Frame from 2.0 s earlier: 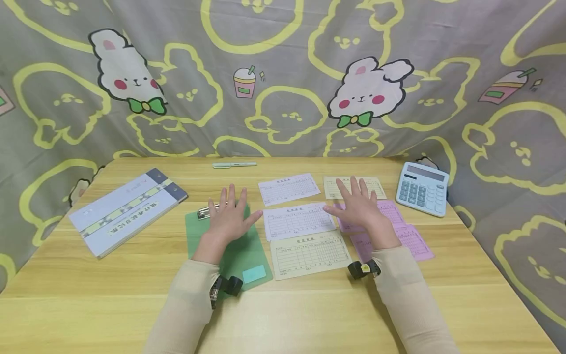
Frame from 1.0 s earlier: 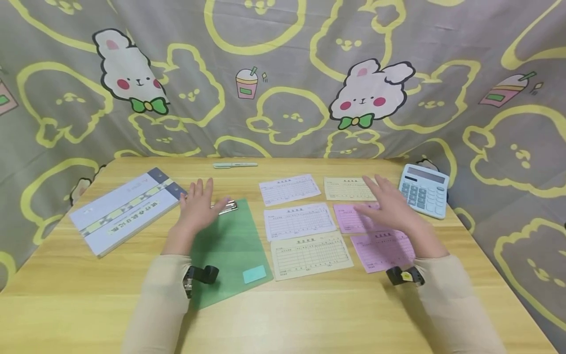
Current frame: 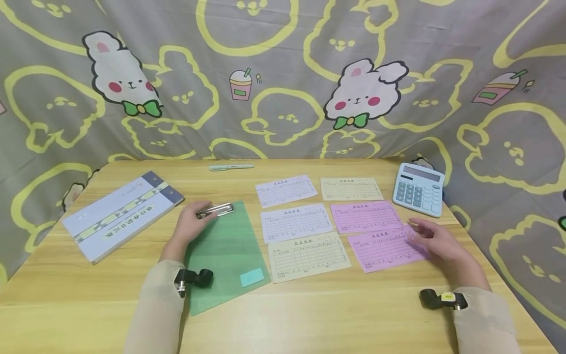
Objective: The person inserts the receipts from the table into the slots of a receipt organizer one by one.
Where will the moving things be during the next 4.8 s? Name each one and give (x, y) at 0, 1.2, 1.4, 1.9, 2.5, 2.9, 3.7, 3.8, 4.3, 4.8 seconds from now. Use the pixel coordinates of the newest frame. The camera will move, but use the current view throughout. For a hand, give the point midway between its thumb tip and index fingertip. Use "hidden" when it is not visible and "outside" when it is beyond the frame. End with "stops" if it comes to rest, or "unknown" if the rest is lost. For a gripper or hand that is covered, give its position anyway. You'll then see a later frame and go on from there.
pink receipt: (386, 249) (395, 250) (399, 251) (406, 258) (337, 231) (295, 225) (249, 228) (244, 227) (225, 229) (219, 226)
right hand: (411, 230) (418, 238) (422, 241) (438, 255) (369, 221) (326, 211) (277, 211) (272, 211) (253, 216) (243, 216)

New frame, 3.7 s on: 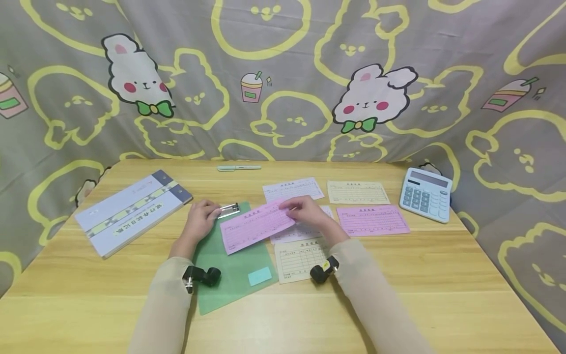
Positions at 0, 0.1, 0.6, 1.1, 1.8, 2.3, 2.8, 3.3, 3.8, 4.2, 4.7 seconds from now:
pink receipt: (257, 227) (253, 226) (233, 228) (227, 225) stops
yellow receipt: (305, 261) (305, 261) (305, 261) (305, 261) (305, 261) (305, 261) (305, 261) (305, 261) (305, 261) (305, 261) (317, 256)
right hand: (284, 212) (279, 212) (260, 216) (251, 216) (249, 215) (253, 209) (274, 195) (320, 210) (345, 240) (344, 250) (343, 254)

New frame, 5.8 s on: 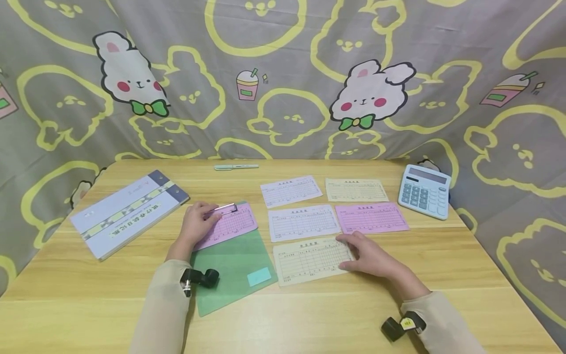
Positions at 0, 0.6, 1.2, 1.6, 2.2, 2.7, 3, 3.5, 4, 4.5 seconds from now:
yellow receipt: (314, 260) (314, 263) (321, 259) (320, 249) (282, 229) (249, 231) (235, 234) (226, 233) stops
right hand: (339, 254) (340, 252) (349, 250) (351, 238) (310, 219) (277, 219) (263, 222) (252, 224) stops

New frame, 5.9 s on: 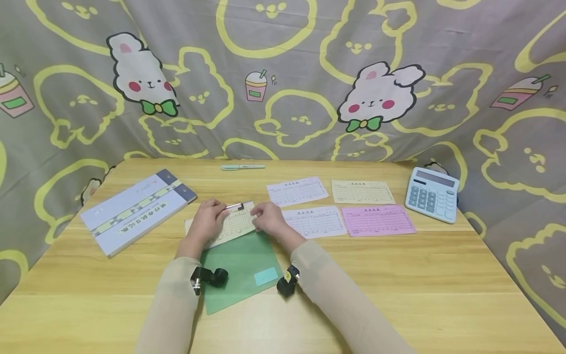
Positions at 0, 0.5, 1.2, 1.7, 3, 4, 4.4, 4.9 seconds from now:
right hand: (252, 220) (253, 219) (258, 214) (302, 199) (404, 213) (402, 219) (406, 219) (415, 222)

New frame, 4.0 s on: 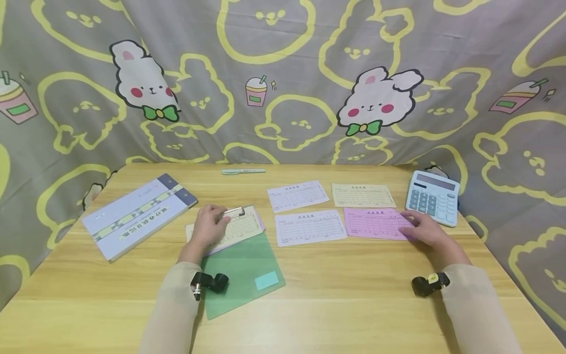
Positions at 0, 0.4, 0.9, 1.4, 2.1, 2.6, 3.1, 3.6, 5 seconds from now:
pink receipt: (381, 223) (383, 224) (388, 227) (396, 226) (355, 209) (307, 218) (268, 233) (245, 240) (233, 236)
right hand: (403, 223) (406, 222) (415, 225) (427, 228) (387, 209) (339, 211) (296, 220) (273, 227) (257, 228)

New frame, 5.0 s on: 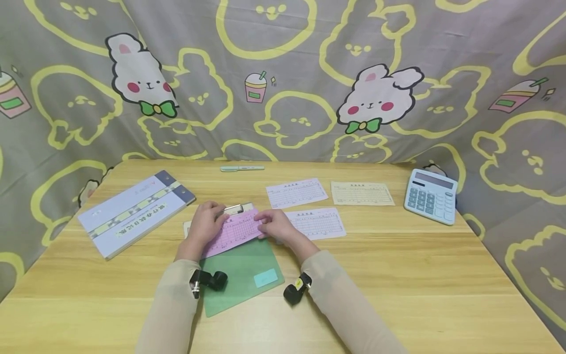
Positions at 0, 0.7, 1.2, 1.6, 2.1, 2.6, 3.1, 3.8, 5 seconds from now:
right hand: (256, 226) (253, 222) (252, 221) (252, 220) (258, 218) (294, 211) (328, 211) (335, 216) (336, 219)

